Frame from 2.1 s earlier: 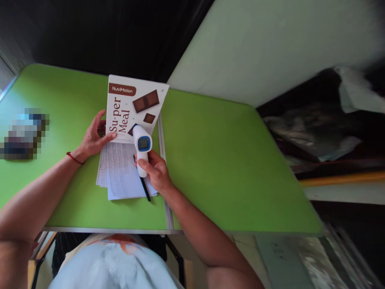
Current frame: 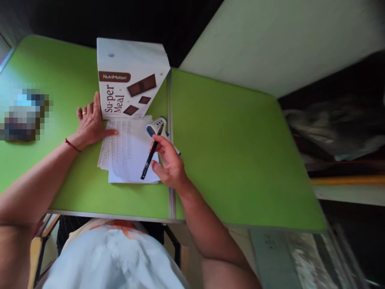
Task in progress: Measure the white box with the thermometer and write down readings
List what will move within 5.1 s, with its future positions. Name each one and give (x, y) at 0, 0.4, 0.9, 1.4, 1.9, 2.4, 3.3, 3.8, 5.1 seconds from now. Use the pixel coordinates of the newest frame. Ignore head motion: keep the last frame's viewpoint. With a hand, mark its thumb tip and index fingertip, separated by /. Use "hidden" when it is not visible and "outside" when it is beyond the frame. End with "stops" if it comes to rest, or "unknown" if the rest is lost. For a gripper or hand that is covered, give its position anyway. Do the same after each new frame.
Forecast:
black pen: (151, 154) (157, 168) (160, 170) (158, 171) (159, 170) (159, 170) (159, 170) (161, 170) (163, 168)
left hand: (119, 136)/(100, 94) (118, 146)/(106, 101) (122, 145)/(105, 96) (123, 145)/(106, 97) (123, 145)/(103, 97) (124, 145)/(104, 98) (124, 145)/(104, 97) (123, 145)/(104, 98) (118, 141)/(104, 100)
right hand: (148, 159)/(148, 141) (140, 158)/(136, 156) (135, 163)/(138, 166) (134, 163)/(137, 167) (135, 163)/(138, 167) (135, 163)/(139, 167) (136, 163)/(140, 167) (136, 161)/(141, 166) (138, 160)/(140, 164)

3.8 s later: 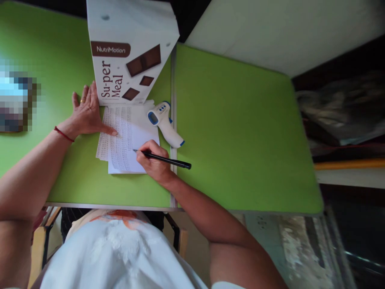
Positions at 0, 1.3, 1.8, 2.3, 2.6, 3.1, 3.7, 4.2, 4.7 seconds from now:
white Super Meal box: (129, 51) (129, 51) (125, 49) (131, 62) (131, 65) (130, 69) stops
white and blue infrared thermometer: (165, 124) (165, 124) (165, 124) (161, 122) (176, 113) (146, 121) (144, 124) stops
black pen: (162, 159) (165, 158) (144, 153) (145, 164) stops
left hand: (121, 135)/(98, 82) (116, 130)/(99, 84) (111, 99)/(96, 66) (110, 102)/(105, 83) (109, 103)/(107, 88) (111, 113)/(104, 89) stops
right hand: (136, 151)/(141, 156) (137, 149)/(140, 154) (144, 142)/(130, 137) (156, 131)/(164, 119) (156, 131)/(158, 121) (135, 137)/(135, 138) stops

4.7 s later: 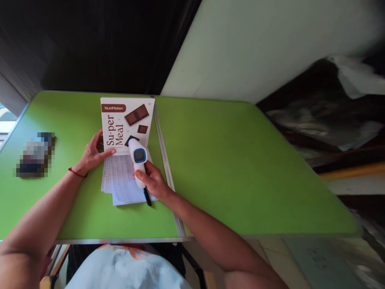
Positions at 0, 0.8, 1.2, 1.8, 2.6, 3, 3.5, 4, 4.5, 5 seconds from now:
white Super Meal box: (126, 125) (126, 125) (126, 125) (126, 125) (119, 116) (122, 118) stops
white and blue infrared thermometer: (138, 161) (139, 161) (139, 161) (159, 147) (157, 151) (159, 159) stops
black pen: (147, 193) (147, 193) (147, 193) (147, 193) (147, 193) (147, 193) (159, 181) (164, 192) stops
left hand: (115, 152)/(108, 132) (115, 152)/(110, 133) (115, 149)/(110, 134) (112, 147)/(109, 132) (107, 140)/(96, 130) (120, 162)/(97, 131) (120, 164)/(103, 133) (123, 162)/(104, 134) (123, 169)/(103, 132) (124, 170)/(101, 134)
right hand: (135, 172)/(135, 170) (134, 172)/(135, 170) (135, 172)/(135, 170) (153, 158)/(159, 146) (154, 159)/(161, 151) (138, 181)/(144, 174) (148, 178)/(149, 166) (138, 185)/(143, 185) (139, 185)/(145, 189) (140, 185)/(145, 189)

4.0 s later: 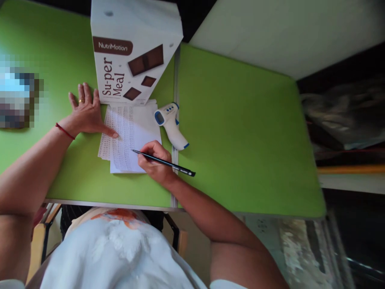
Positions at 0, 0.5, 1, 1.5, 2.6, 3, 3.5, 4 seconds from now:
left hand: (121, 127)/(100, 89) (120, 136)/(99, 87) (121, 137)/(96, 88) (120, 136)/(99, 87) (123, 137)/(95, 88) (122, 138)/(95, 88) stops

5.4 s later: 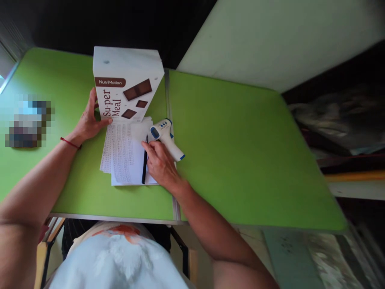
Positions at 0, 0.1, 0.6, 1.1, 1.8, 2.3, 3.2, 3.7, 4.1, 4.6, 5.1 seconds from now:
white Super Meal box: (125, 83) (125, 84) (125, 85) (130, 100) (128, 100) (128, 98) stops
white and blue infrared thermometer: (166, 139) (166, 139) (166, 139) (162, 134) (143, 138) (145, 137) (143, 139) stops
black pen: (145, 161) (144, 161) (141, 173) stops
left hand: (113, 121)/(101, 90) (113, 123)/(104, 91) (113, 121)/(100, 89) (114, 122)/(113, 111) (114, 124)/(111, 112) stops
right hand: (151, 154)/(138, 142) (150, 154)/(137, 143) (147, 155)/(136, 146) (156, 144)/(165, 135) (138, 151)/(131, 137) (138, 147)/(131, 145) (137, 152)/(129, 145) (135, 156)/(130, 147) (134, 155)/(128, 146) (134, 155)/(130, 147) (135, 154)/(132, 149)

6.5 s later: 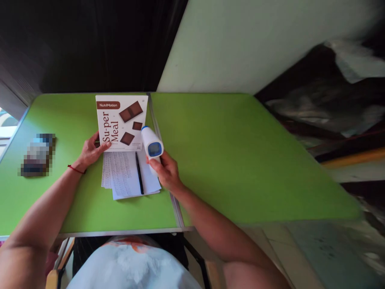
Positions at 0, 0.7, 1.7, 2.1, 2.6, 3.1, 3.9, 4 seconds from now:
black pen: (139, 173) (139, 173) (167, 169) (165, 178) (166, 186) (162, 187) stops
left hand: (112, 144)/(110, 135) (112, 143)/(102, 127) (121, 168)/(104, 130) (121, 167)/(107, 130) stops
right hand: (147, 159)/(146, 155) (156, 156)/(159, 147) (145, 170)/(147, 169) (139, 179)/(141, 177) (139, 182)/(143, 185) stops

